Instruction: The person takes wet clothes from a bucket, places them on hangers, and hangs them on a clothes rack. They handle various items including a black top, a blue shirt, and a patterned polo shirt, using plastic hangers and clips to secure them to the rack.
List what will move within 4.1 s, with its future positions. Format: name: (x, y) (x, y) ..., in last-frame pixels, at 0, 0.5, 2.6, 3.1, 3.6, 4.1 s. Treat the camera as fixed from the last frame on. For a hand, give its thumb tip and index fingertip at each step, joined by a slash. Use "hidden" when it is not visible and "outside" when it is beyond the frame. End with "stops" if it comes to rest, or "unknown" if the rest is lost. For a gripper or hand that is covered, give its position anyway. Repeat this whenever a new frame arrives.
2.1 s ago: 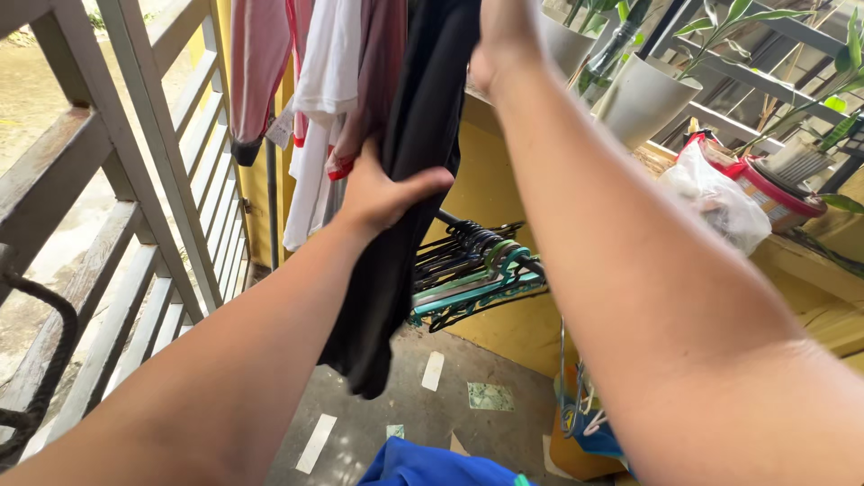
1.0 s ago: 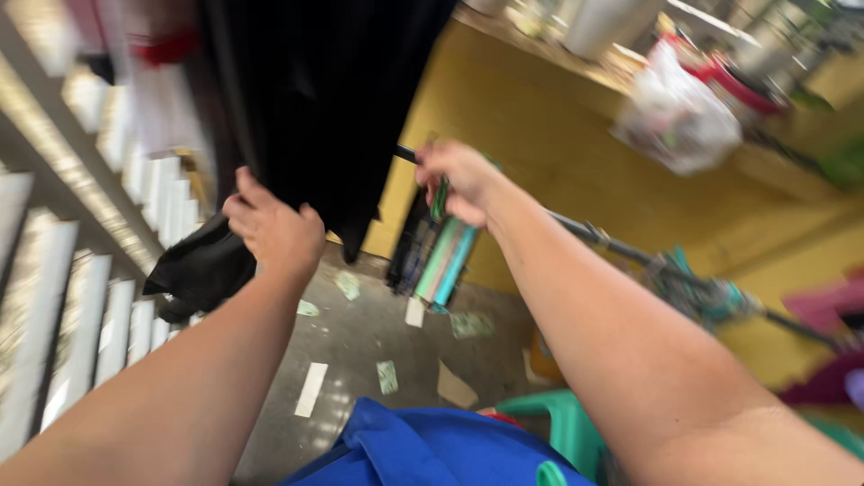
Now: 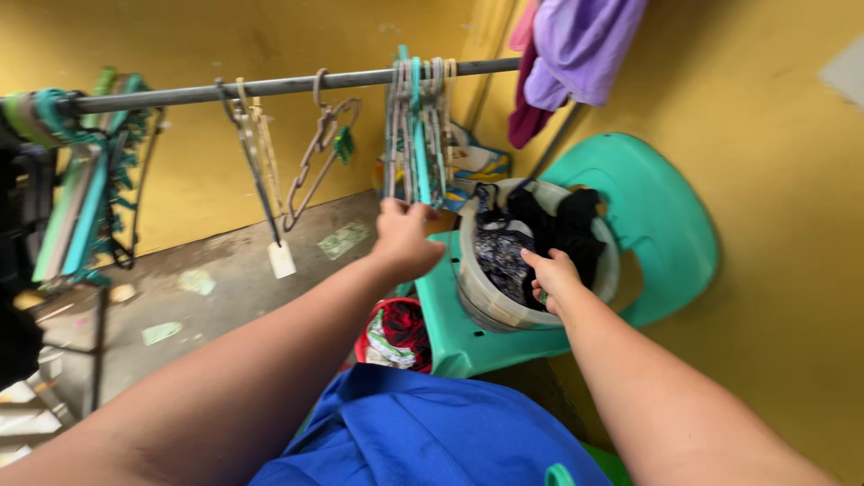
green clothespin: hidden hidden (658, 223) (529, 162) (533, 218) (536, 258)
navy floral bra: (504, 250) (557, 242) (652, 170) (480, 67) (361, 179) (445, 271)
left hand: (435, 246)/(433, 219) (434, 246)/(433, 239) (458, 64)/(470, 71) unknown
right hand: (527, 254)/(540, 253) (581, 218)/(586, 228) (707, 187)/(689, 182) (581, 91)/(543, 95) (449, 259)/(442, 251) (518, 220)/(517, 224)

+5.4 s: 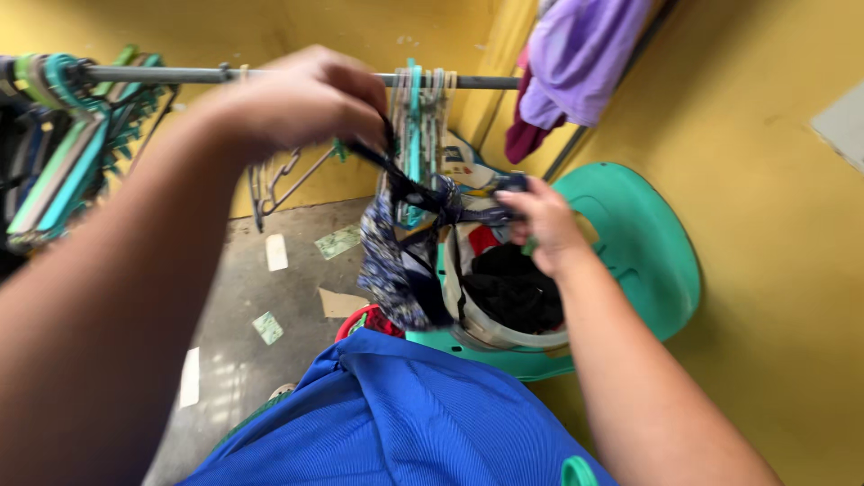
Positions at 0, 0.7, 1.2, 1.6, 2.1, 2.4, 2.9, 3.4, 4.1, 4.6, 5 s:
green clothespin: (529, 246) hidden hidden hidden hidden hidden hidden (356, 248) hidden hidden hidden
navy floral bra: (419, 243) (289, 250) (330, 215) (289, 216) (263, 306) (274, 267) (225, 306) (225, 270) (270, 278) (327, 311) (365, 306)
cream plastic hanger: (252, 130) (252, 130) (252, 130) (252, 130) (252, 130) (252, 130) (252, 130) (252, 130) (267, 153) (323, 195) (275, 190)
left hand: (374, 134)/(381, 138) (318, 35)/(270, 35) unknown
right hand: (502, 198)/(503, 195) (335, 205)/(354, 195) (391, 276)/(403, 255) (438, 250)/(446, 244) (389, 226)/(392, 227) (368, 213)/(367, 222) (298, 250)/(309, 195) (314, 207)/(324, 213) (352, 204)/(356, 212) (443, 258)/(435, 256) (443, 219)/(440, 224)

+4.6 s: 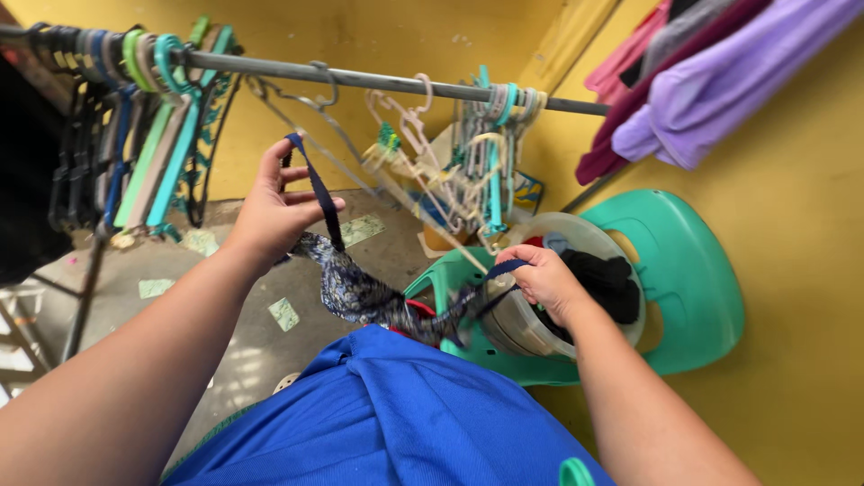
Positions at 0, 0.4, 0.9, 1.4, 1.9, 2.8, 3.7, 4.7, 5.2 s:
green clothespin: hidden hidden hidden outside hidden hidden (636, 245) (664, 187) (687, 139)
navy floral bra: (385, 304) (434, 308) (408, 294) (105, 217) hidden hidden hidden hidden hidden
cream plastic hanger: (439, 203) (452, 211) (443, 124) outside hidden hidden hidden hidden hidden
black ribbed V-neck top: (601, 286) (601, 286) (601, 286) hidden hidden hidden (609, 266) (510, 148) (497, 124)
left hand: (340, 204)/(297, 136) (364, 194)/(364, 177) (334, 91)/(315, 89) outside outside (390, 162)/(393, 147) (508, 249)/(504, 225) outside/(508, 19) outside
right hand: (504, 267)/(496, 264) (528, 234)/(524, 239) (546, 153)/(505, 159) outside outside (472, 69)/(471, 68) (686, 160)/(672, 179) (578, 143)/(564, 138) outside/(717, 37)

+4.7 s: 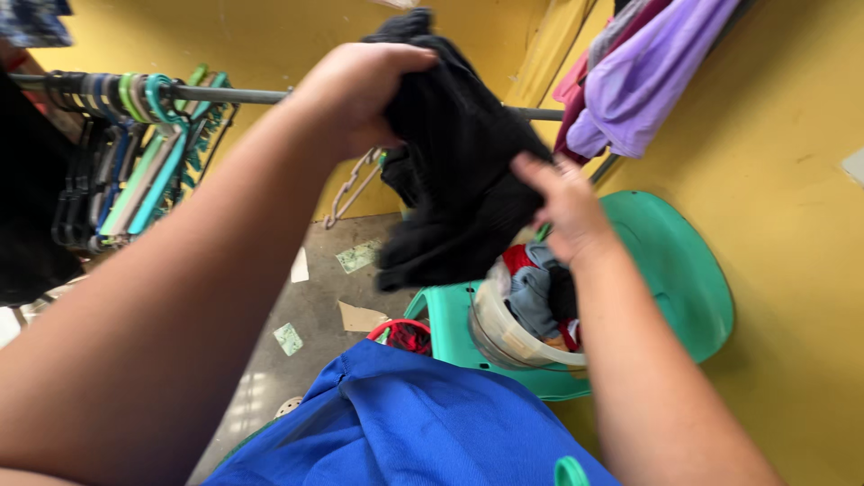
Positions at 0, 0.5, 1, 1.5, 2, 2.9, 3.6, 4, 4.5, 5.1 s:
green clothespin: (602, 192) (608, 149) outside (694, 61) (621, 143) hidden hidden hidden hidden (398, 312)
black ribbed V-neck top: (459, 169) (437, 148) (501, 159) (487, 130) (452, 131) (478, 158) (412, 125) (494, 145) (405, 178) (262, 200)
left hand: (428, 48)/(446, 63) (284, 6)/(292, 19) (432, 183)/(446, 181) (366, 65)/(386, 74) outside (364, 35)/(368, 46) (346, 88)/(347, 34) (277, 103)/(281, 108) (362, 36)/(413, 44) (134, 55)/(186, 63)
right hand: (520, 160)/(512, 158) (661, 10)/(615, 65) outside outside (647, 37)/(642, 60) (639, 42)/(626, 58) outside outside (442, 206)/(410, 236) (370, 267)/(373, 286)

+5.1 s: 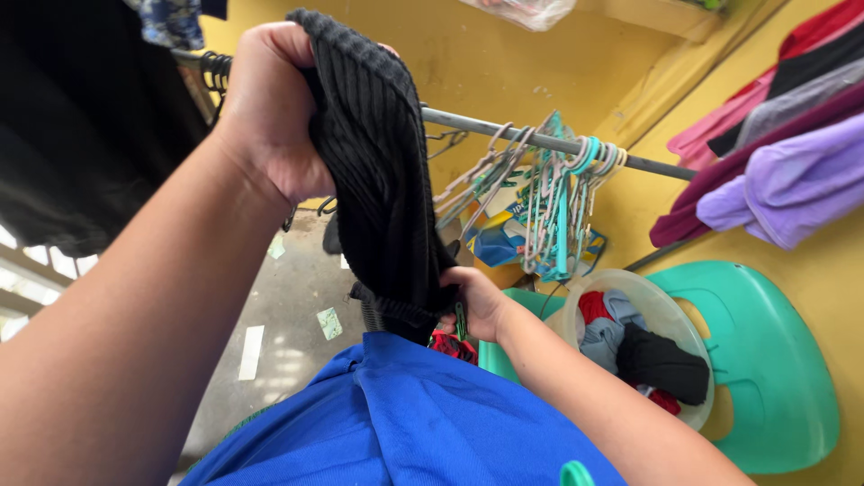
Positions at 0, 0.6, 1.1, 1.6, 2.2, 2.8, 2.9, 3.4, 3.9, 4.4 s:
green clothespin: (460, 321) hidden hidden hidden hidden hidden hidden hidden (670, 314) hidden
black ribbed V-neck top: (378, 189) (426, 173) (425, 212) (433, 232) (431, 252) (433, 236) (434, 236) (404, 270) (407, 226) (456, 221)
pale mauve plastic hanger: hidden hidden hidden hidden hidden hidden (576, 199) (547, 193) (610, 226) (553, 233)
pink hanger with green clips: (470, 182) (470, 182) (507, 192) (511, 193) (503, 176) (503, 176) (503, 176) (503, 176) (503, 176) hidden
left hand: (331, 45)/(375, 60) (364, 18)/(408, 36) (391, 98)/(432, 115) (433, 140)/(456, 151) (484, 172)/(490, 171) (449, 149)/(455, 145) (444, 146)/(451, 144) (432, 179)/(433, 176) (415, 127)/(401, 124) (502, 144)/(499, 131)
right hand: (443, 271)/(442, 289) (443, 249)/(434, 258) (488, 271)/(498, 266) (503, 279)/(514, 281) (562, 235)/(568, 236) (544, 226)/(581, 209) (551, 224)/(578, 209) (546, 209)/(551, 200) (647, 256)/(623, 238) (568, 255)/(547, 227)

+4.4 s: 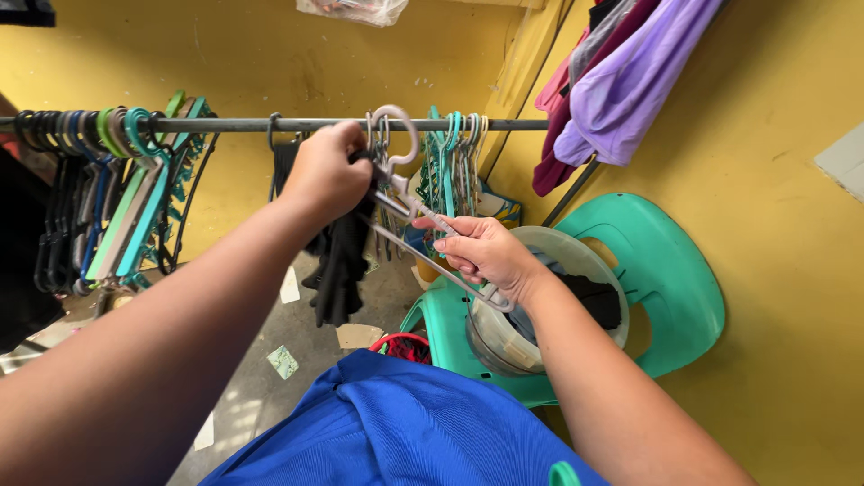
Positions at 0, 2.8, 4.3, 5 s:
black ribbed V-neck top: (337, 243) (306, 188) (351, 202) (303, 218)
pale mauve plastic hanger: (425, 229) outside outside (261, 34)
left hand: (357, 156)/(352, 143) outside unknown
right hand: (444, 246)/(421, 224) outside outside/(467, 15) outside

